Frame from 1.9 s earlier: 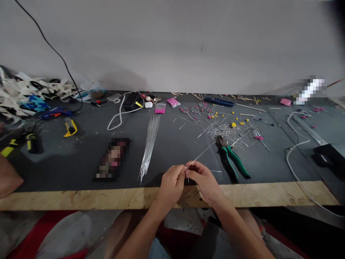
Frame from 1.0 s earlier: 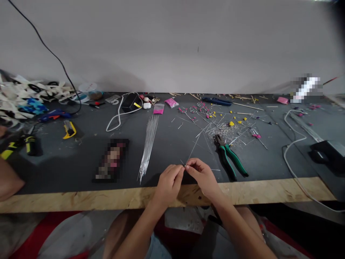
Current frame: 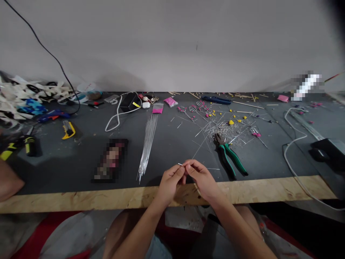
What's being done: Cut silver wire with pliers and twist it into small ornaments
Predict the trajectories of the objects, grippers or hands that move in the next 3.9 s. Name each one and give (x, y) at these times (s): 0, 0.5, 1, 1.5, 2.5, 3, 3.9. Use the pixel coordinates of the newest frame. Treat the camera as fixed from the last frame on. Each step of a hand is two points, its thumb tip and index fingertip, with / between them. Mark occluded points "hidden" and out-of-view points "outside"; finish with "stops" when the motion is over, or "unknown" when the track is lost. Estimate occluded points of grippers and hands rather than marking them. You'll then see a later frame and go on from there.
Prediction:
silver wire with pink beads: (190, 163) (189, 165) (186, 162) (187, 162) (190, 159) (190, 161) (186, 156)
left hand: (184, 167)/(184, 178) (182, 168)/(184, 177) (180, 170)/(182, 176) (180, 167)/(182, 178) (185, 170)/(187, 177) (188, 172)/(191, 176) (182, 158)/(186, 160)
right hand: (186, 165)/(183, 168) (185, 167)/(186, 166) (185, 170)/(183, 162) (189, 163)/(191, 155) (189, 163)/(189, 159) (190, 164)/(188, 164) (188, 154)/(186, 155)

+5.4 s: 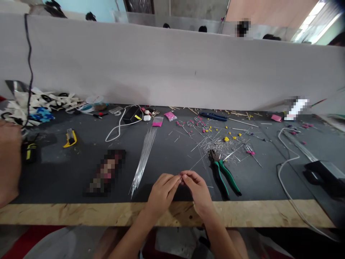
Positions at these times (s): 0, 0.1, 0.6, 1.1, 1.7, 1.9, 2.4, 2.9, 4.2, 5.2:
silver wire with pink beads: (185, 174) (185, 174) (188, 177) (180, 180) (184, 180) (185, 180) (187, 181) (185, 180) (185, 186) (180, 180)
left hand: (177, 183)/(182, 180) (176, 184)/(183, 180) (181, 183)/(184, 188) (175, 184)/(178, 191) (176, 185)/(179, 187) (177, 186)/(179, 190) (180, 182)/(181, 190) (178, 183)/(181, 187) (179, 193)/(184, 193) (172, 178)/(171, 184)
right hand: (184, 175)/(182, 174) (184, 175)/(182, 174) (186, 178)/(184, 178) (183, 182)/(181, 186) (180, 181)/(179, 182) (182, 183)/(181, 184) (184, 185)/(182, 184) (183, 182)/(181, 182) (183, 185)/(183, 188) (177, 181)/(178, 181)

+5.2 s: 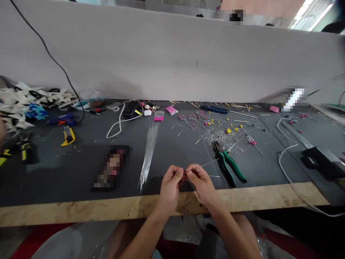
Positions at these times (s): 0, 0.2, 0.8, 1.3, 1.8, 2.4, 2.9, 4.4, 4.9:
left hand: (182, 169)/(181, 176) (181, 169)/(181, 174) (180, 177)/(186, 173) (179, 172)/(181, 169) (180, 174)/(183, 171) (184, 179)/(189, 176) (184, 180)/(191, 179) (183, 176)/(187, 179) (184, 174)/(188, 181)
right hand: (188, 171)/(188, 172) (187, 170)/(187, 172) (187, 172)/(187, 171) (187, 169)/(186, 169) (186, 173)/(184, 173) (189, 178)/(187, 178) (190, 178)/(190, 179) (187, 174)/(184, 174) (187, 174)/(184, 173)

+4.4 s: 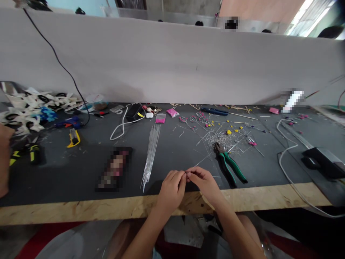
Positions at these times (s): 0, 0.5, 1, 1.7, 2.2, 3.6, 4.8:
silver wire with pink beads: (190, 170) (190, 171) (191, 172) (192, 173) (192, 176) (196, 173) (195, 183)
left hand: (184, 176)/(188, 178) (185, 174)/(189, 181) (188, 175)/(187, 182) (189, 173)/(190, 174) (189, 175)/(190, 179) (190, 177)/(190, 177) (191, 180)/(191, 190)
right hand: (188, 174)/(186, 174) (188, 174)/(186, 173) (189, 175)/(188, 176) (193, 173)/(192, 174) (191, 177)/(192, 176) (195, 174)/(193, 174) (194, 183)/(194, 184)

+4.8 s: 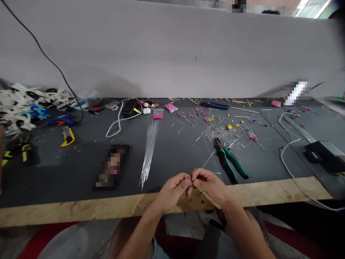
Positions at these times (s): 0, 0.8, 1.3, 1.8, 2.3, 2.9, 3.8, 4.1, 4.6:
silver wire with pink beads: (195, 181) (197, 178) (199, 183) (191, 192) (191, 182) (195, 189) (192, 183) (193, 177) (198, 173)
left hand: (190, 179)/(191, 188) (192, 181)/(194, 180) (196, 184)/(198, 181) (187, 177)/(185, 184) (188, 180)/(188, 184) (189, 189)/(194, 189) (192, 184)/(191, 188) (191, 177)/(193, 182) (190, 177)/(194, 177)
right hand: (193, 181)/(194, 182) (200, 178)/(202, 180) (202, 182)/(204, 184) (201, 188)/(193, 188) (191, 183)/(188, 188) (194, 189)/(198, 199) (192, 183)/(198, 194) (195, 177)/(197, 192) (196, 172)/(195, 179)

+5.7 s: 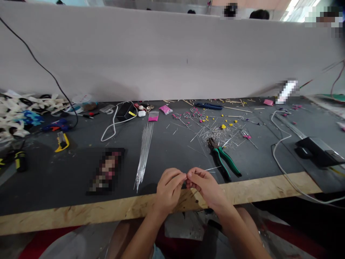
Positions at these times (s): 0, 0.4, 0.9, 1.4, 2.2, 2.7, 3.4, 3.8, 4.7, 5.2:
silver wire with pink beads: (190, 176) (193, 174) (188, 173) (188, 171) (187, 176) (188, 174) (191, 173) (191, 175) (189, 181) (186, 193)
left hand: (181, 179)/(188, 177) (183, 180)/(189, 179) (181, 175)/(185, 175) (178, 171)/(184, 173) (181, 179)/(184, 181) (183, 179)/(186, 182) (185, 179)/(189, 178) (184, 179)/(189, 178) (182, 181)/(186, 183) (180, 195)/(186, 196)
right hand: (188, 173)/(189, 179) (189, 174)/(189, 178) (188, 173)/(187, 175) (187, 171)/(185, 173) (185, 177)/(184, 179) (187, 175)/(185, 179) (188, 174)/(188, 175) (187, 174)/(187, 178) (190, 183)/(189, 184) (184, 193)/(188, 207)

